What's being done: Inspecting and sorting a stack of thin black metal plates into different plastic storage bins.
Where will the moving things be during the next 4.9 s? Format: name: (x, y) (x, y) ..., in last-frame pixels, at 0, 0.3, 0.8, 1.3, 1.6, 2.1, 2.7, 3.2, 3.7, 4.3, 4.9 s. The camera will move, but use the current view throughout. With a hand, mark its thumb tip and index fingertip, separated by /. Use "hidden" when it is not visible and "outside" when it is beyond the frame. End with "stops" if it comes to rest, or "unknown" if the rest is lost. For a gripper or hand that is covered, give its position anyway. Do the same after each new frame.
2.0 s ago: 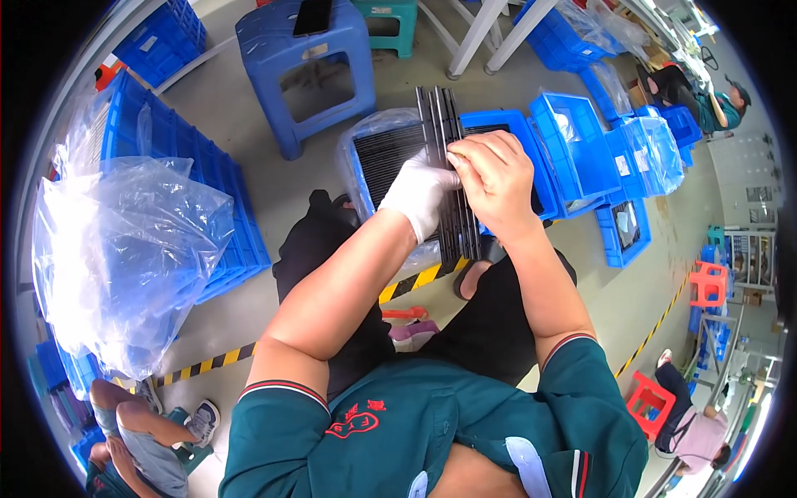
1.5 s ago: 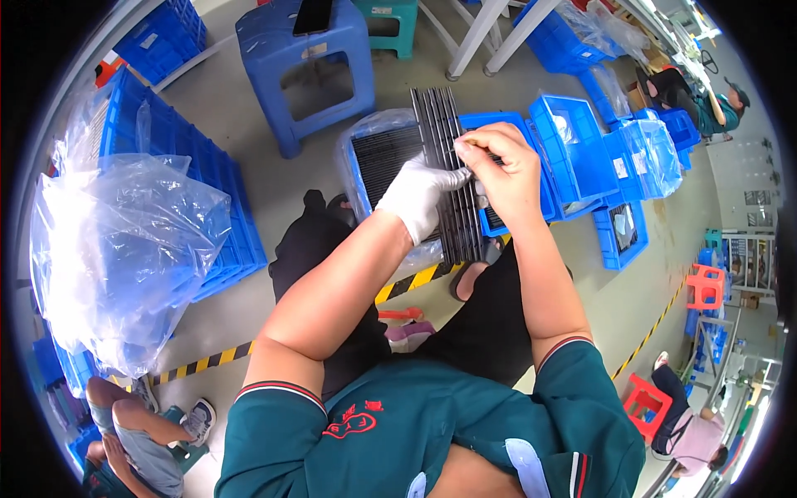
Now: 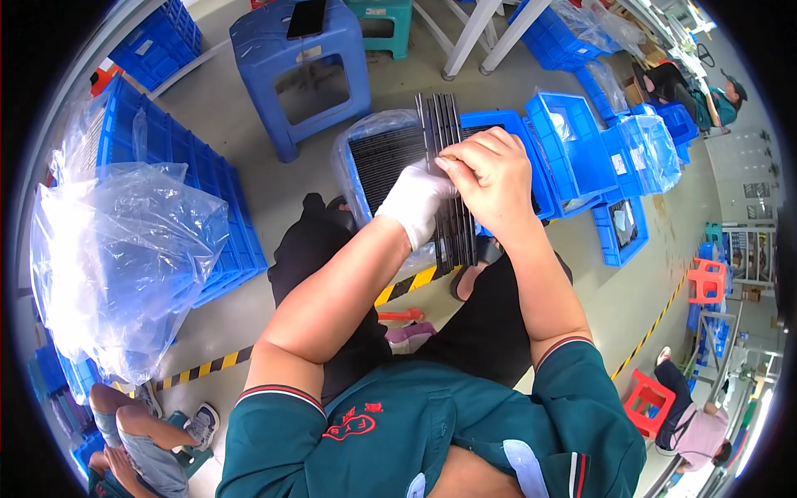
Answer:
bundle of thin black metal plates: (447, 181) (444, 180) (444, 182) (441, 186) (441, 183) (447, 180) (410, 157) (407, 154) (408, 161) stops
left hand: (462, 174)/(464, 168) (461, 172)/(463, 165) (453, 165)/(461, 168) (441, 172)/(451, 172) (447, 173)/(454, 171) (459, 166)/(460, 158) (417, 130)/(425, 126) (416, 135)/(425, 129) (420, 137)/(427, 134) (424, 131)/(430, 131) (422, 133)/(430, 127)
right hand: (444, 163)/(450, 158) (453, 155)/(458, 151) (438, 159)/(445, 155) (436, 174)/(441, 171) (430, 170)/(435, 165) (441, 159)/(440, 149) (461, 166)/(461, 156) (448, 170)/(453, 164) (443, 172)/(452, 170) (443, 164)/(451, 160) (449, 157)/(454, 150)

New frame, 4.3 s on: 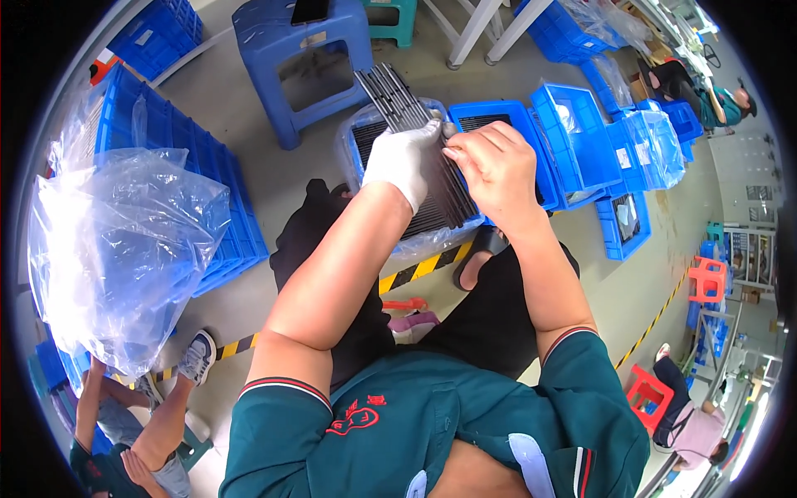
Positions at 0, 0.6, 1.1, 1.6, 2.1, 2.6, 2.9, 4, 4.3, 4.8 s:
left hand: (432, 117)/(438, 117) (429, 119)/(437, 113) (424, 117)/(431, 112) (426, 118)/(433, 116) (425, 117)/(431, 114) (426, 117)/(431, 113) (425, 115)/(433, 112) stops
right hand: (452, 150)/(459, 146) (457, 144)/(462, 136) (451, 150)/(455, 141) (452, 146)/(455, 138) (450, 149)/(451, 142) (448, 151)/(453, 145) (443, 153)/(447, 146) (443, 155)/(445, 148) (442, 154)/(449, 146) (435, 166)/(440, 156)

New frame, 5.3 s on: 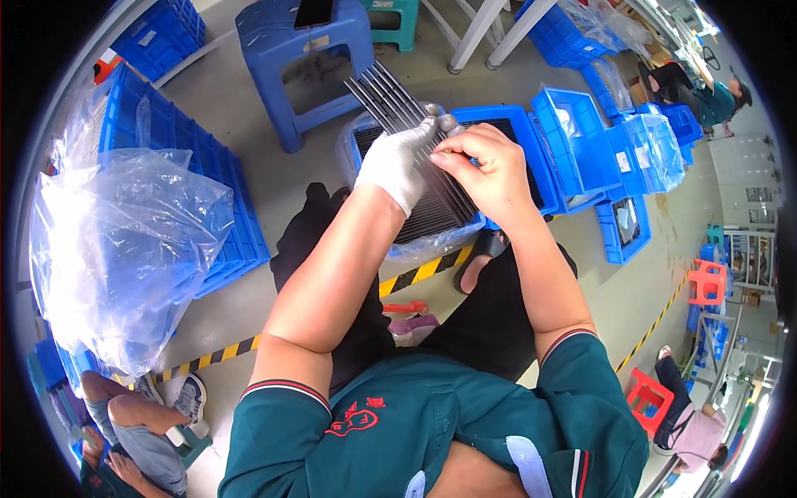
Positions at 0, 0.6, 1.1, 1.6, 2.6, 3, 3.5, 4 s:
bundle of thin black metal plates: (415, 144) (413, 147) (410, 140) (419, 158) (488, 151) (469, 140) (483, 148) (480, 146)
small thin metal blade tool: hidden hidden hidden hidden (577, 277) (590, 265) stops
left hand: (430, 117)/(432, 112) (428, 117)/(432, 113) (423, 123)/(431, 120) (430, 144)/(435, 144) (497, 158)/(495, 158) (474, 144)/(470, 141) (492, 151)/(488, 140) (484, 158)/(482, 140)
right hand: (440, 159)/(444, 150) (437, 161)/(441, 153) (428, 172)/(430, 165) (460, 215)/(468, 208) (578, 288)/(584, 273) (594, 274)/(597, 264) stops

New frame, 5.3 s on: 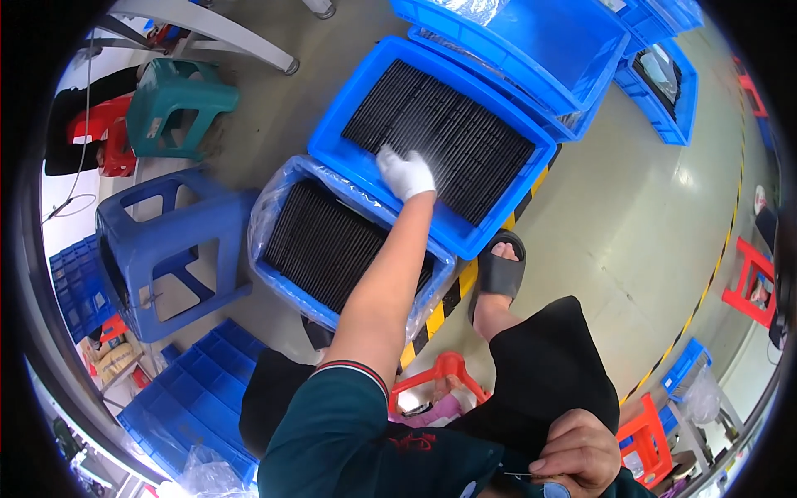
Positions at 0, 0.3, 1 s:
left hand: (410, 151)/(383, 146) (400, 161)/(391, 141) (422, 155)/(446, 155)

